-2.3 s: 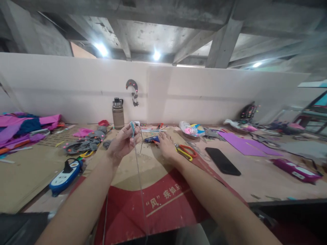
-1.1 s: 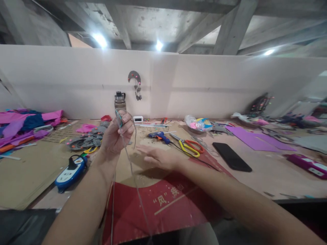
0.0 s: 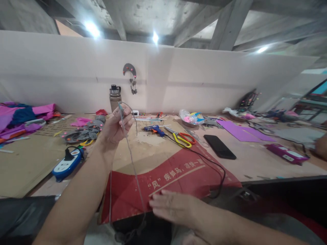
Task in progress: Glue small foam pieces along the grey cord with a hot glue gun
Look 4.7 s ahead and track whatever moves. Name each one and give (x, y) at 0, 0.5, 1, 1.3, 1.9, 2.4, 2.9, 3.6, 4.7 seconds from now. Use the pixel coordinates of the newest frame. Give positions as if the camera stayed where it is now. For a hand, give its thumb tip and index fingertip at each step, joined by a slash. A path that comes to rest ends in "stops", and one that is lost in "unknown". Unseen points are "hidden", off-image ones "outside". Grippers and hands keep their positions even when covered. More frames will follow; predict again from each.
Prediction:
grey cord: (133, 163) (131, 163) (135, 161) (136, 161) (156, 157) (157, 165) (158, 162) (157, 158) (155, 161)
teal foam star: (121, 110) (119, 110) (128, 113) (135, 115) (146, 138) (140, 131) (148, 129) stops
teal foam star: hidden hidden hidden hidden (141, 142) (133, 150) stops
left hand: (122, 106)/(121, 108) (121, 107)/(119, 110) (130, 112)/(130, 112) (135, 117)/(136, 117) (146, 139)/(144, 140) (139, 132)/(138, 135) (149, 129)/(148, 130) (147, 130)/(145, 134) (146, 126)/(145, 132)
right hand: outside/(155, 208) (146, 153)/(144, 141) outside/(146, 233) (157, 151)/(147, 161) (158, 121)/(154, 123) (152, 134)/(149, 138) (153, 129)/(149, 132) (160, 132)/(154, 124) (155, 128)/(152, 131)

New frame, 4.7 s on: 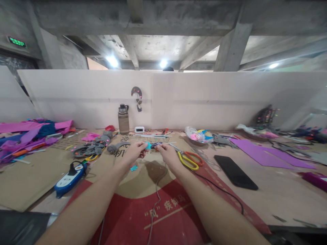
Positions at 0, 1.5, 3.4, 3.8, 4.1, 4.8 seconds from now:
teal foam star: (149, 146) (149, 146) (145, 142) (141, 141) (142, 142) (139, 140)
blue hot glue gun: (155, 146) (155, 146) (162, 136) (163, 131) (159, 135) (156, 139)
left hand: (148, 144)/(148, 149) (150, 146)/(148, 147) (148, 144)/(145, 145) (144, 143)/(141, 145) (144, 145)/(143, 147) (142, 142)/(140, 144)

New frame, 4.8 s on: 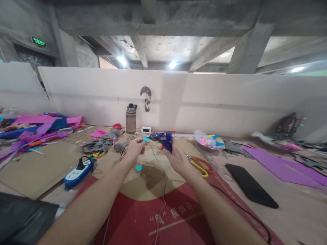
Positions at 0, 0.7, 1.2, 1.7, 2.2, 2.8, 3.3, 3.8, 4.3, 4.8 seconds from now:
grey cord: (166, 182) (164, 183) (164, 184) (164, 188) (163, 194) (163, 195) (162, 195) (162, 194) (164, 183) (164, 182)
teal foam star: (147, 140) (147, 140) (148, 142) (162, 155) (171, 169) (171, 170) (170, 169) (170, 167) (150, 141) (148, 139)
blue hot glue gun: (166, 140) (166, 140) (166, 140) (175, 136) (176, 137) (175, 138) (173, 139) (173, 138) (174, 137) (167, 140)
left hand: (149, 142)/(147, 143) (149, 143)/(148, 144) (150, 146)/(149, 147) (161, 158)/(163, 158) (169, 170)/(173, 169) (169, 172)/(172, 170) (168, 171)/(172, 169) (169, 170)/(172, 169) (152, 144)/(151, 145) (150, 143)/(149, 144)
right hand: (164, 148)/(162, 138) (164, 147)/(163, 136) (164, 148)/(163, 142) (170, 143)/(172, 140) (170, 144)/(172, 141) (170, 144)/(171, 141) (168, 145)/(169, 141) (168, 144)/(170, 140) (170, 142)/(171, 138) (166, 147)/(165, 138)

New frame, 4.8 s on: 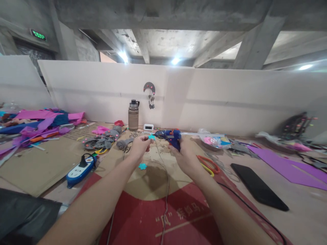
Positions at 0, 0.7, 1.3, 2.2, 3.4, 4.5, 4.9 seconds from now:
grey cord: (169, 181) (169, 182) (169, 183) (168, 184) (170, 190) (173, 193) (173, 192)
teal foam star: (152, 137) (153, 137) (153, 137) (156, 139) (163, 144) (164, 147) (164, 146)
blue hot glue gun: (173, 137) (172, 138) (172, 137) (176, 138) (171, 152) stops
left hand: (154, 140)/(153, 141) (154, 140)/(154, 142) (154, 140)/(154, 142) (158, 141)/(156, 143) (165, 145)/(163, 149) (167, 150)/(166, 152) (168, 148)/(165, 151)
right hand: (171, 145)/(170, 136) (171, 146)/(171, 136) (172, 145)/(170, 136) (172, 144)/(172, 143) (168, 145)/(167, 145) stops

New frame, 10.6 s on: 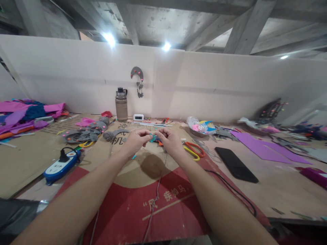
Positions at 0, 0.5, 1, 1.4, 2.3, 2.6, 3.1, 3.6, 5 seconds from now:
teal foam star: (153, 138) (153, 137) (153, 138) (154, 138) (157, 136) (160, 135) (159, 133) (154, 137) (154, 139)
left hand: (152, 136)/(153, 139) (153, 136)/(151, 139) (153, 136)/(152, 139) (154, 137)/(153, 141) (150, 143)/(158, 129) (149, 145)/(159, 132) (149, 148)/(154, 137) (153, 135)/(155, 137) (154, 138)/(154, 139)
right hand: (157, 132)/(156, 134) (156, 131)/(156, 133) (155, 134)/(156, 136) (156, 134)/(157, 137) (161, 131)/(162, 135) (163, 130)/(165, 135) (163, 130)/(166, 133) (157, 133)/(160, 136) (156, 136)/(156, 136)

